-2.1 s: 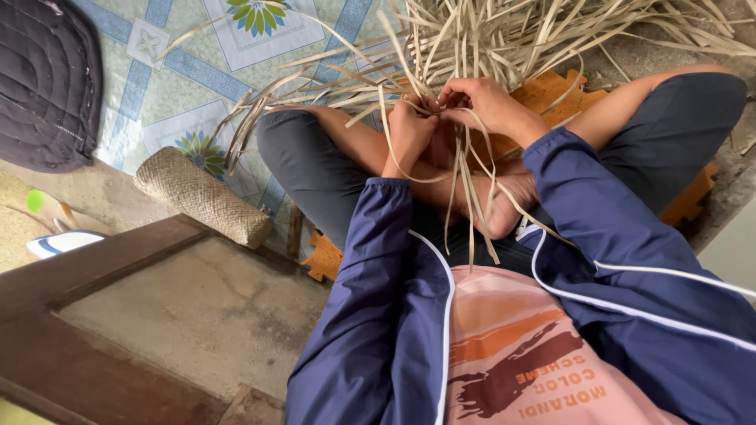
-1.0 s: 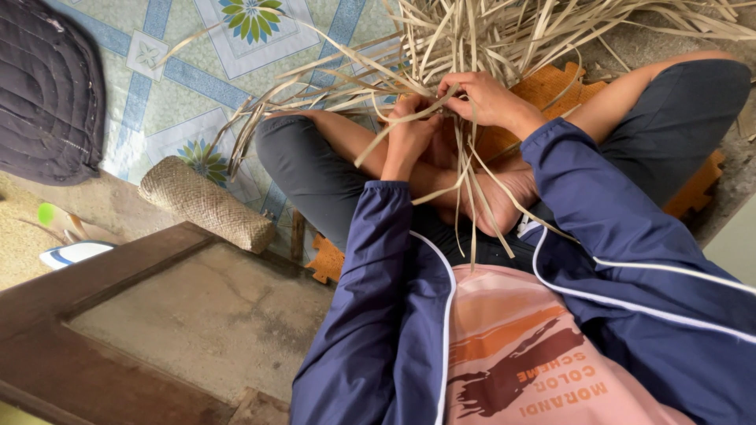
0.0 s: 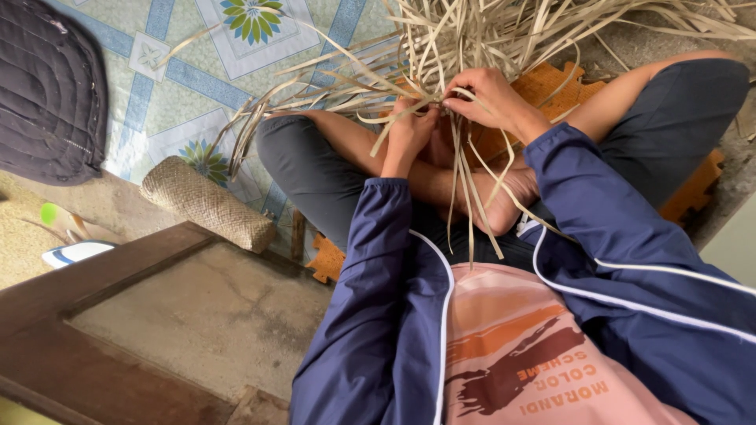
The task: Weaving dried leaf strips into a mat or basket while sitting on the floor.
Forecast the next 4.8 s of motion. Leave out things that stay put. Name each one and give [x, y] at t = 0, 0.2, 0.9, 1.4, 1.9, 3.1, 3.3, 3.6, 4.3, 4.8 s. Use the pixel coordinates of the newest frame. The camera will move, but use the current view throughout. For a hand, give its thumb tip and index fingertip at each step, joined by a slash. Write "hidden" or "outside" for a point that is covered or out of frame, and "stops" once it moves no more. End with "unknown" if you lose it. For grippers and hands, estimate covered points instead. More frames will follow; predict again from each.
left hand: [434, 108]/[432, 108] [435, 109]/[435, 112] [435, 110]/[433, 112] [424, 111]/[428, 106] [424, 112]/[427, 104] [415, 109]/[421, 99] stops
right hand: [449, 104]/[447, 98] [450, 107]/[448, 103] [450, 109]/[446, 105] [448, 110]/[444, 106] [447, 108]/[443, 103] [447, 111]/[446, 103] [454, 105]/[458, 100] [478, 86]/[479, 83] [480, 92]/[479, 88] [496, 98]/[488, 76]

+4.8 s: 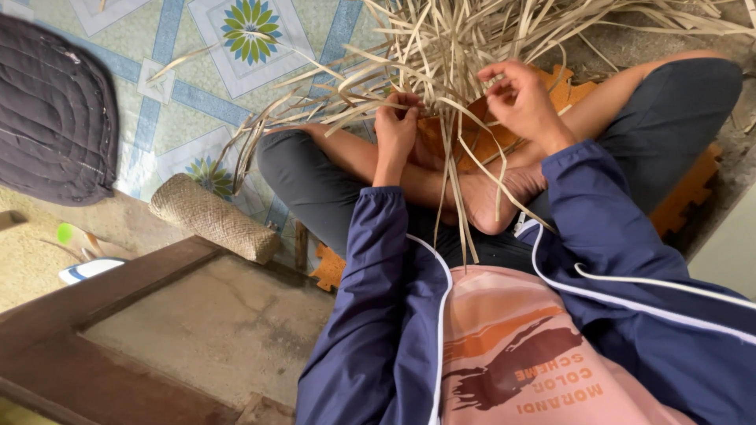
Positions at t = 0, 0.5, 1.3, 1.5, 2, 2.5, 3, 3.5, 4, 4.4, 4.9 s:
left hand: [414, 111]/[417, 102] [416, 114]/[420, 106] [435, 116]/[427, 100] [443, 108]/[429, 107] [442, 108]/[425, 107] [447, 106]/[429, 103] [444, 108]/[429, 105] [443, 112]/[433, 105] [444, 115]/[438, 102] [443, 117]/[434, 102] [438, 119]/[436, 111]
right hand: [490, 100]/[480, 78] [477, 116]/[480, 109] [450, 105]/[462, 100] [446, 95]/[466, 96] [466, 117]/[467, 102] [459, 119]/[465, 112] [452, 119]/[464, 110] [451, 119]/[464, 110] [451, 111]/[464, 104] [447, 114]/[451, 107] [448, 105]/[454, 103]

